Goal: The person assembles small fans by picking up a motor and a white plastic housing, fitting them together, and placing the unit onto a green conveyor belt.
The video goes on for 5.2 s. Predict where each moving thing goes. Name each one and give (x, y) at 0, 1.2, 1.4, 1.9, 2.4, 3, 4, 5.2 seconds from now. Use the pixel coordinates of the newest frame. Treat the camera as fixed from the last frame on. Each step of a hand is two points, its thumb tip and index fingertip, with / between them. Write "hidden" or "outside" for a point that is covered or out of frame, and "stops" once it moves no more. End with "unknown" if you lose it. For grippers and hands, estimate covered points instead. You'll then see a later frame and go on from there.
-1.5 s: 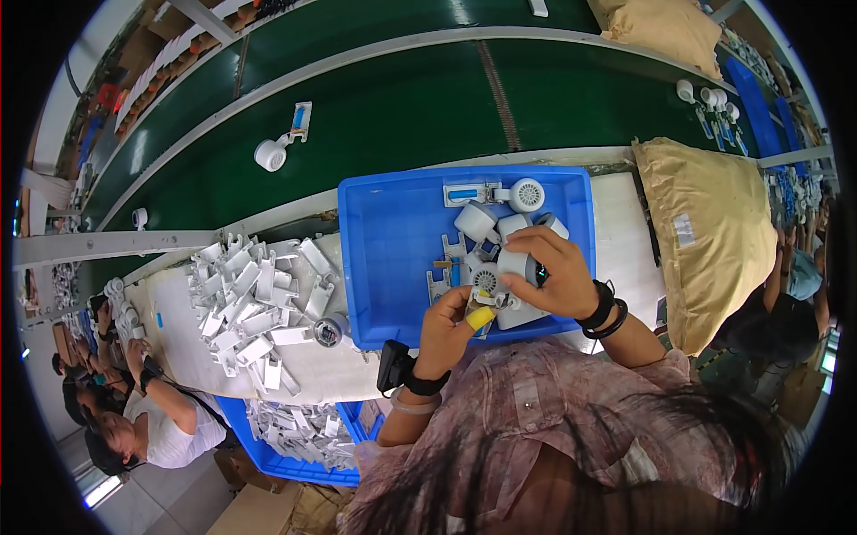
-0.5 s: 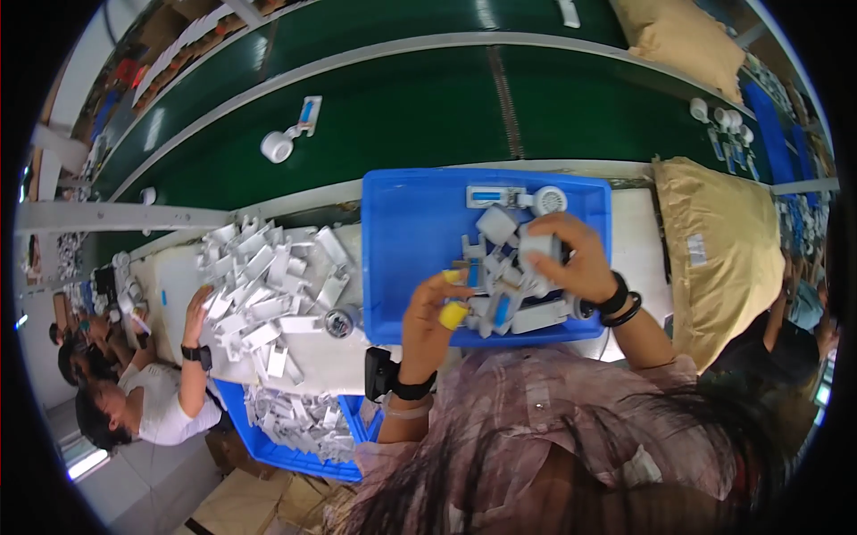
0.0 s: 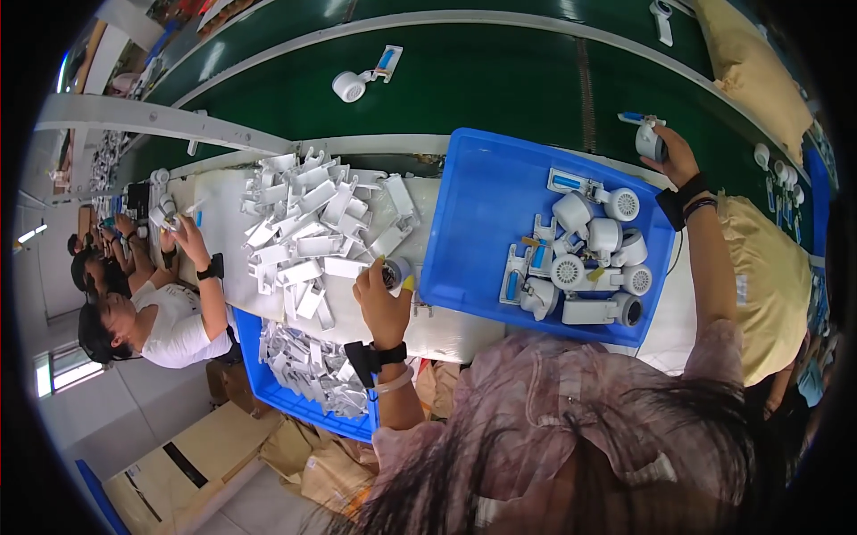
white mini fan with blue battery: (648, 136) (671, 209) stops
white mini fan with blue battery: (382, 272) (562, 314) (623, 311) (637, 341) (634, 353) (624, 359) (614, 353) (617, 366)
white plastic handle cover: (345, 267) hidden hidden hidden hidden (618, 402) (611, 386) (598, 394)
left hand: (405, 282)/(380, 259) (553, 323)/(544, 244) (615, 293)/(612, 236) (607, 291)/(617, 281) (619, 322)/(632, 311) (618, 331)/(618, 331) (603, 321)/(608, 315) (594, 318)/(597, 328)
right hand: (659, 124)/(652, 123) (542, 345)/(541, 304) (563, 370)/(570, 324) (610, 369)/(625, 329) (598, 367)/(618, 320) (599, 372)/(600, 348) (596, 359)/(599, 343) (613, 366)/(618, 348)

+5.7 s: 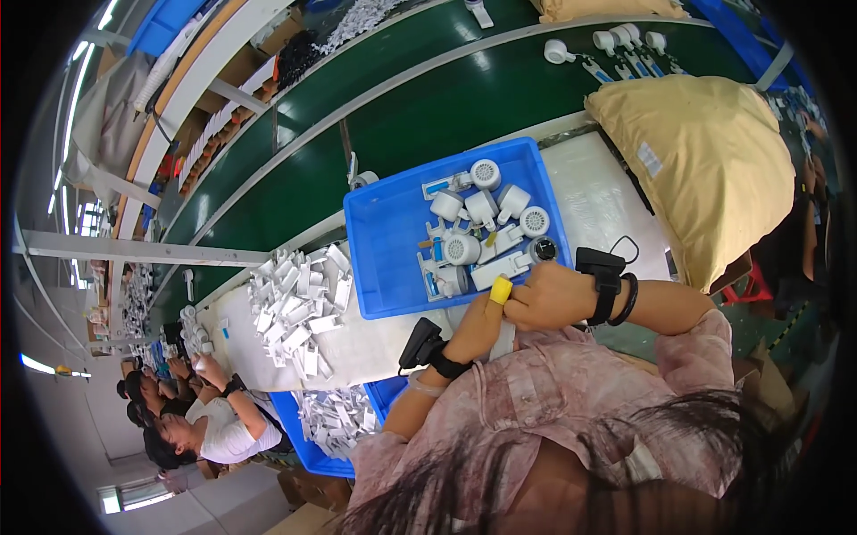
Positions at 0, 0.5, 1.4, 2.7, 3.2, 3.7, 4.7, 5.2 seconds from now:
white mini fan with blue battery: (514, 308) (536, 321) hidden (770, 136) hidden hidden hidden hidden
white mini fan with loose wired handle: (573, 58) (573, 58) (573, 58) (573, 58) (573, 58) (573, 58) (498, 64) (454, 68)
white plastic handle cover: (502, 340) (472, 340) outside hidden hidden hidden hidden hidden
left hand: (499, 287)/(511, 301) (460, 291)/(480, 306) (407, 423)/(407, 414) (346, 331)/(358, 327) (355, 329)/(360, 328) (397, 303)/(400, 297) (419, 307)/(423, 302) (435, 232)/(421, 215)
right hand: (520, 315)/(524, 304) (557, 328)/(572, 317) (508, 246)/(527, 247) (777, 131)/(775, 145) (774, 123)/(775, 125) (599, 75)/(592, 72) (526, 97)/(528, 81) (486, 74)/(476, 84)

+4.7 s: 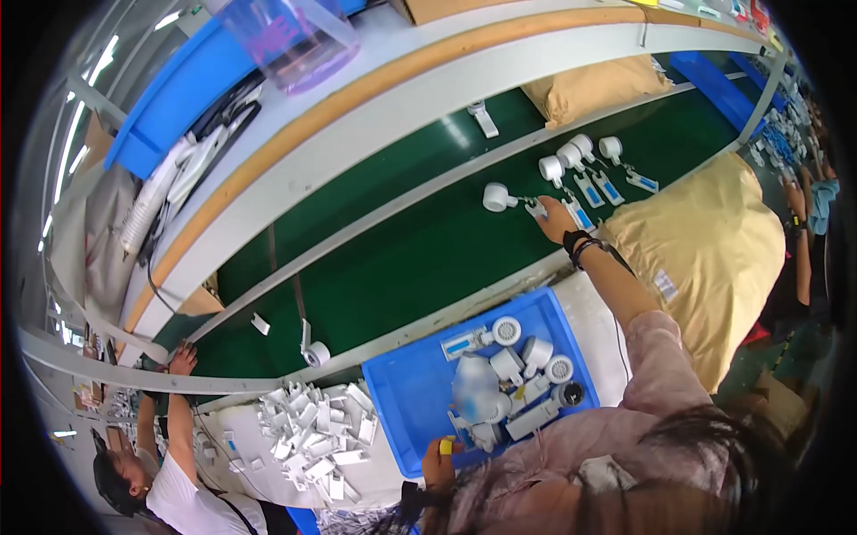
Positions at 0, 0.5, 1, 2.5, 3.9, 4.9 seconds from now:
white mini fan with loose wired handle: (520, 203) (513, 241) (503, 332) (487, 385) (522, 410) (529, 414)
left hand: (448, 445)/(450, 438) (463, 383)/(447, 367) (501, 387)/(496, 371) (499, 407)/(501, 389) (518, 432)/(522, 403) (528, 432)/(522, 406)
right hand: (535, 218)/(535, 200) (504, 211)/(494, 222) (522, 354)/(511, 360) (536, 416)/(542, 411) (541, 420)/(538, 420) (540, 427)/(539, 422)

